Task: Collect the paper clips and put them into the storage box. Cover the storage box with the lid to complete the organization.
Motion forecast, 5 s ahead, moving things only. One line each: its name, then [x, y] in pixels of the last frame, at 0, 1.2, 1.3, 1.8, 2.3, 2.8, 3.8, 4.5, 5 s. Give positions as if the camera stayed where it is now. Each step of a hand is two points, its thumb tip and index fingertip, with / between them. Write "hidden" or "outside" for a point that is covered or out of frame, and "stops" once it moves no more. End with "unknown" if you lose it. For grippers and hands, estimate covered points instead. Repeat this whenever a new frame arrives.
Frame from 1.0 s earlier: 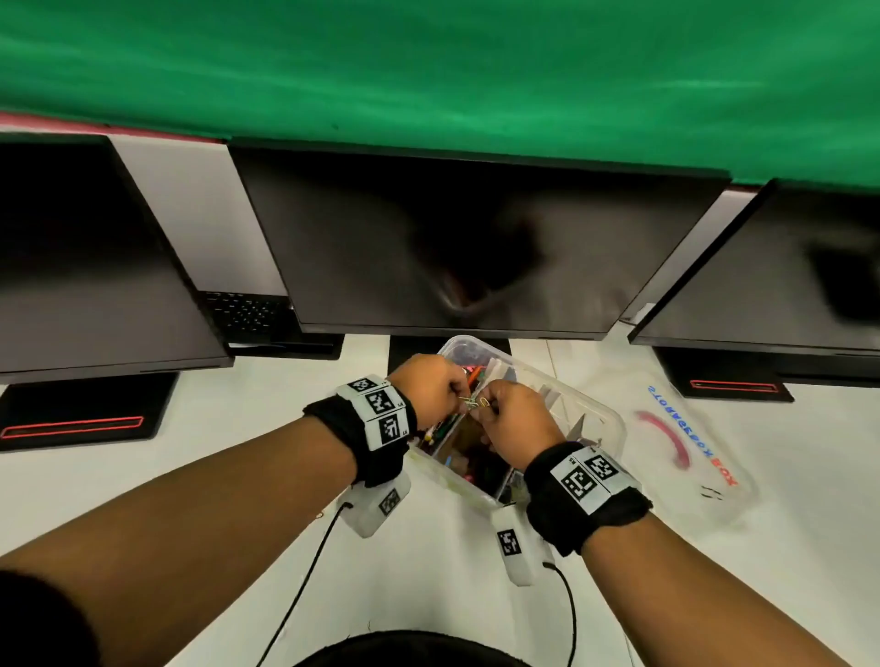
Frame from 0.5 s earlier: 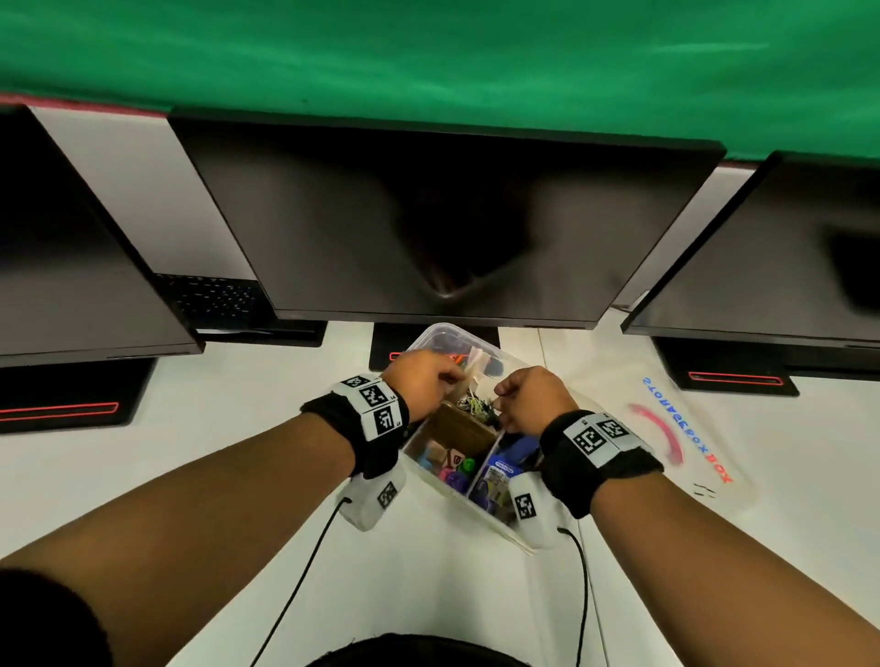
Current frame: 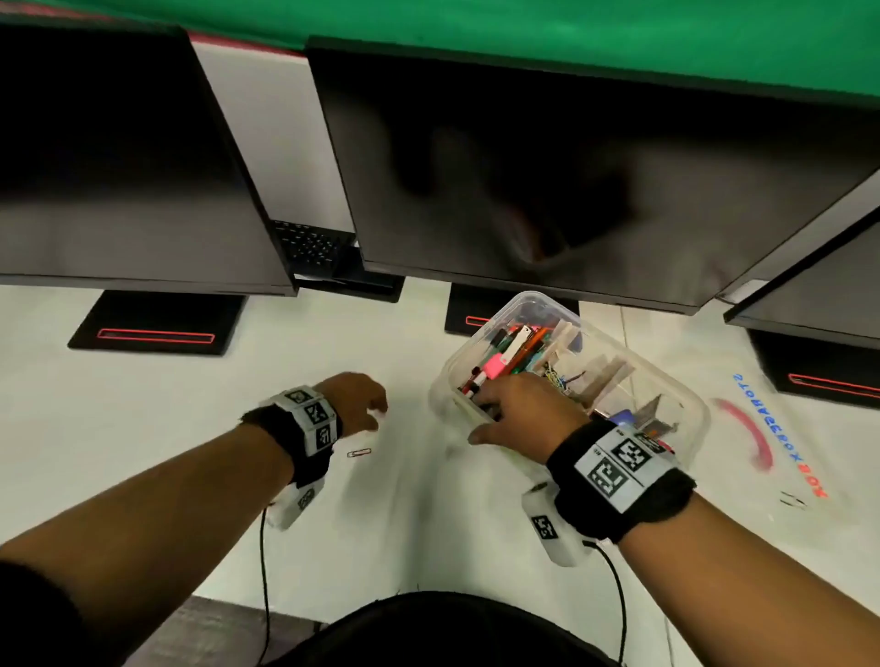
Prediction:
clear plastic storage box with stationery: [571, 392] [528, 398] [529, 401] [513, 413] stops
clear lid with pink handle: [752, 437] [752, 437] [752, 437] [752, 437] [752, 437] [750, 454] [573, 294] [528, 390] [529, 402]
left hand: [381, 417]/[386, 400] [467, 326]/[476, 327] [491, 342]/[498, 345] [522, 369]/[535, 362] [459, 376]/[467, 328] [463, 377]/[467, 327] [440, 289]/[450, 274] [420, 341]/[418, 347] [431, 364]/[422, 325]
right hand: [467, 430]/[474, 409] [455, 452]/[434, 421] [468, 449]/[452, 424] [653, 408]/[643, 406] [684, 416]/[684, 405] [693, 482]/[698, 464] [658, 294]/[678, 289] [620, 395]/[668, 360] [651, 407]/[652, 391]

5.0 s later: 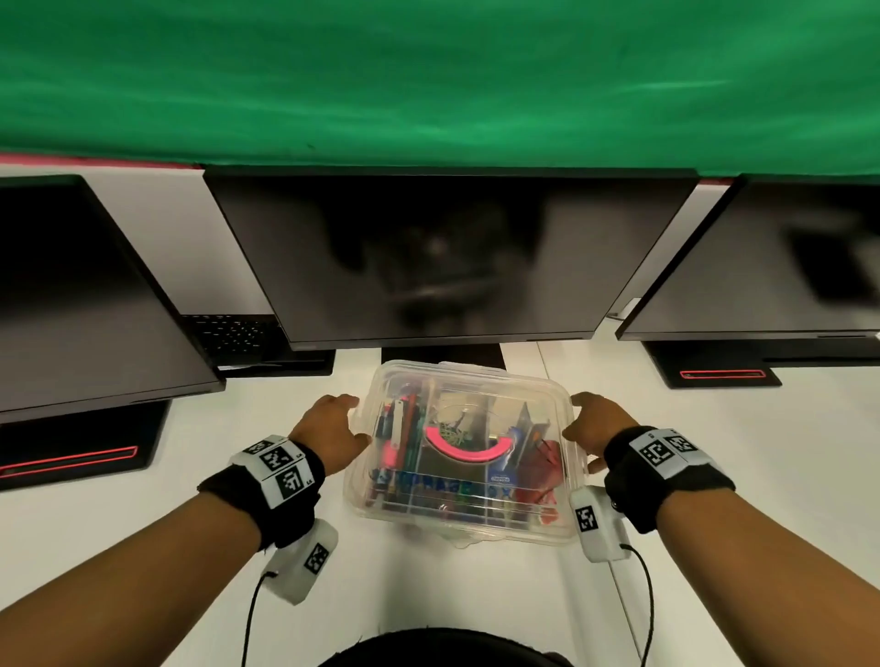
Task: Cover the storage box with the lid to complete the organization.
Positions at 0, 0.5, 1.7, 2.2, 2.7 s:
clear lid with pink handle: [465, 448] [464, 452] [466, 455] [431, 459] [417, 458]
left hand: [368, 432]/[355, 396] [361, 431]/[375, 385] [438, 524]/[451, 433] [420, 546]/[418, 439] [413, 545]/[409, 440]
right hand: [568, 430]/[568, 414] [565, 440]/[569, 423] [487, 440]/[492, 373] [452, 448]/[436, 395] [440, 449]/[430, 389]

